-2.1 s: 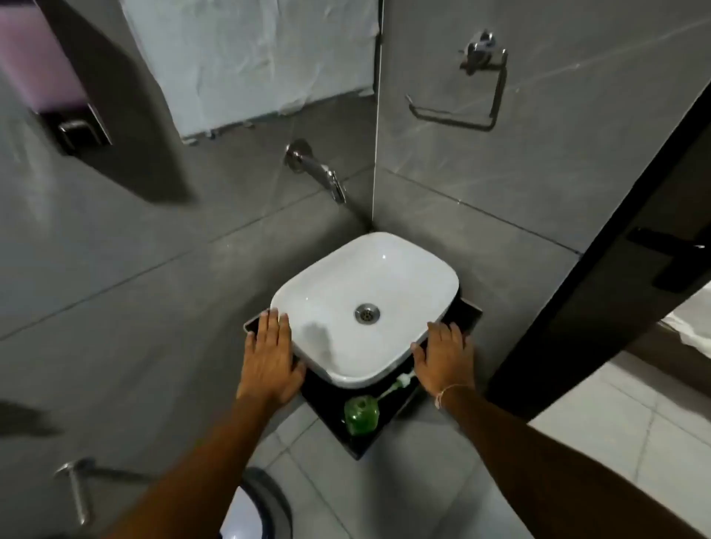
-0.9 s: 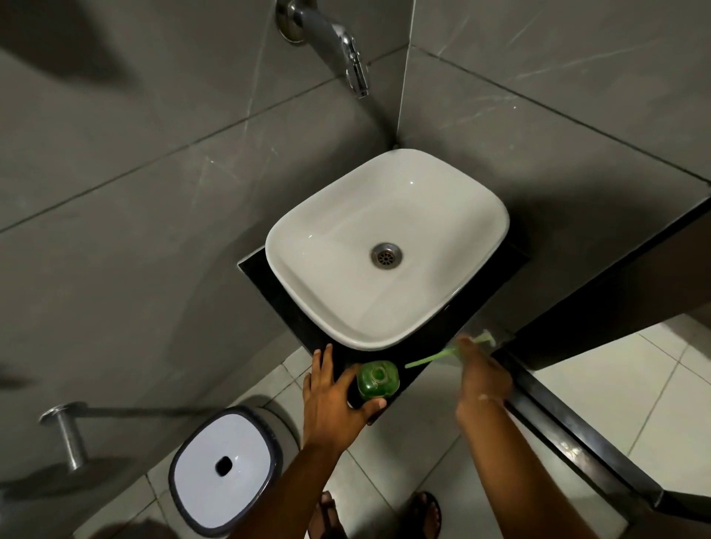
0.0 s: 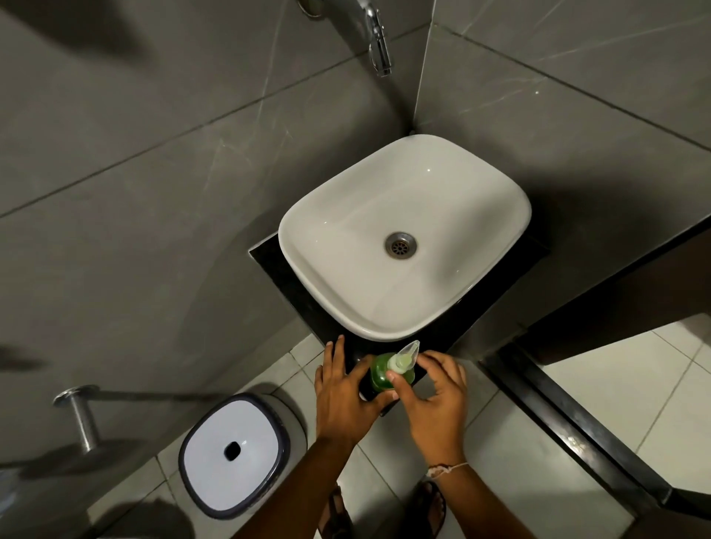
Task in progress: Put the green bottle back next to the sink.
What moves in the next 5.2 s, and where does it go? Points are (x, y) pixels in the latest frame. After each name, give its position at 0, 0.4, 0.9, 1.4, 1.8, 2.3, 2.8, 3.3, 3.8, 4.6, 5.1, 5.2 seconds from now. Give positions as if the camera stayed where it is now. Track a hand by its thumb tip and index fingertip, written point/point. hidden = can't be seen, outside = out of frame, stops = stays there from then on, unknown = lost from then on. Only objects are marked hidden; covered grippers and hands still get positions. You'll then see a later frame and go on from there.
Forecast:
right hand: (389, 378)/(406, 355) (384, 377)/(405, 363) (385, 377)/(402, 367) (380, 380)/(404, 367) (383, 375)/(393, 355) (375, 369)/(400, 366) (384, 376)/(400, 366) (380, 378)/(393, 374) (377, 376)/(397, 365) (383, 370)/(403, 366) (391, 373)/(390, 353) (393, 372)/(391, 351)

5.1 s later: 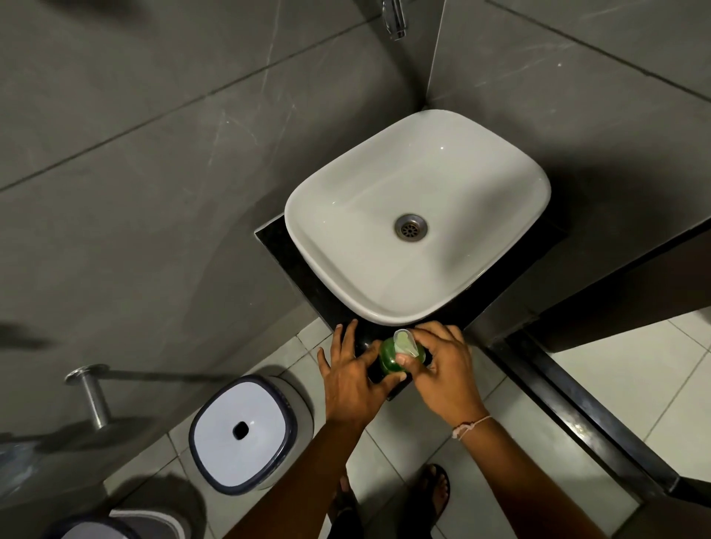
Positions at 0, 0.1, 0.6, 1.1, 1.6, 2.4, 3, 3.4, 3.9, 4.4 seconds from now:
right hand: (400, 358)/(399, 337) (402, 357)/(400, 336) (406, 348)/(404, 326) (409, 363)/(405, 336) (384, 364)/(410, 339) (382, 359)/(412, 343) (399, 362)/(404, 340) (400, 360)/(404, 338) (391, 360)/(409, 351) (394, 362)/(406, 348)

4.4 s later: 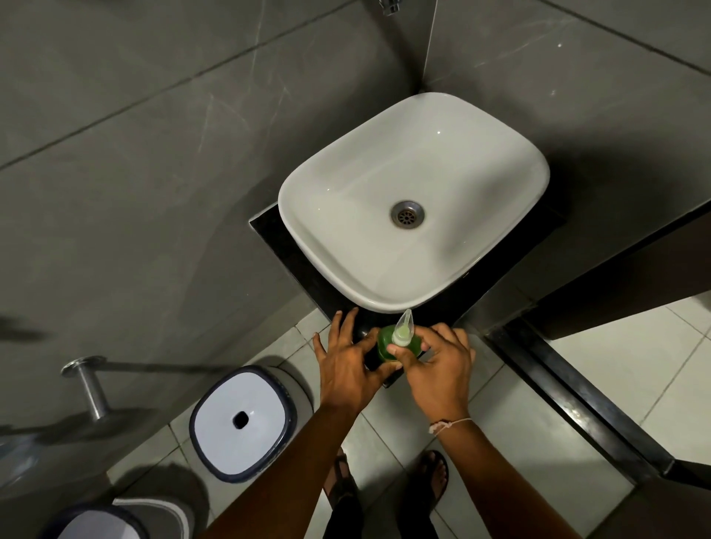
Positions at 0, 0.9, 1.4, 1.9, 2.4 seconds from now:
left hand: (397, 361)/(380, 327) (397, 361)/(381, 328) (399, 361)/(380, 327) (398, 362)/(381, 328) (363, 360)/(351, 319)
right hand: (390, 350)/(402, 335) (397, 338)/(422, 333) (426, 333)/(406, 316) (412, 339)/(405, 321) (478, 295)/(473, 259)

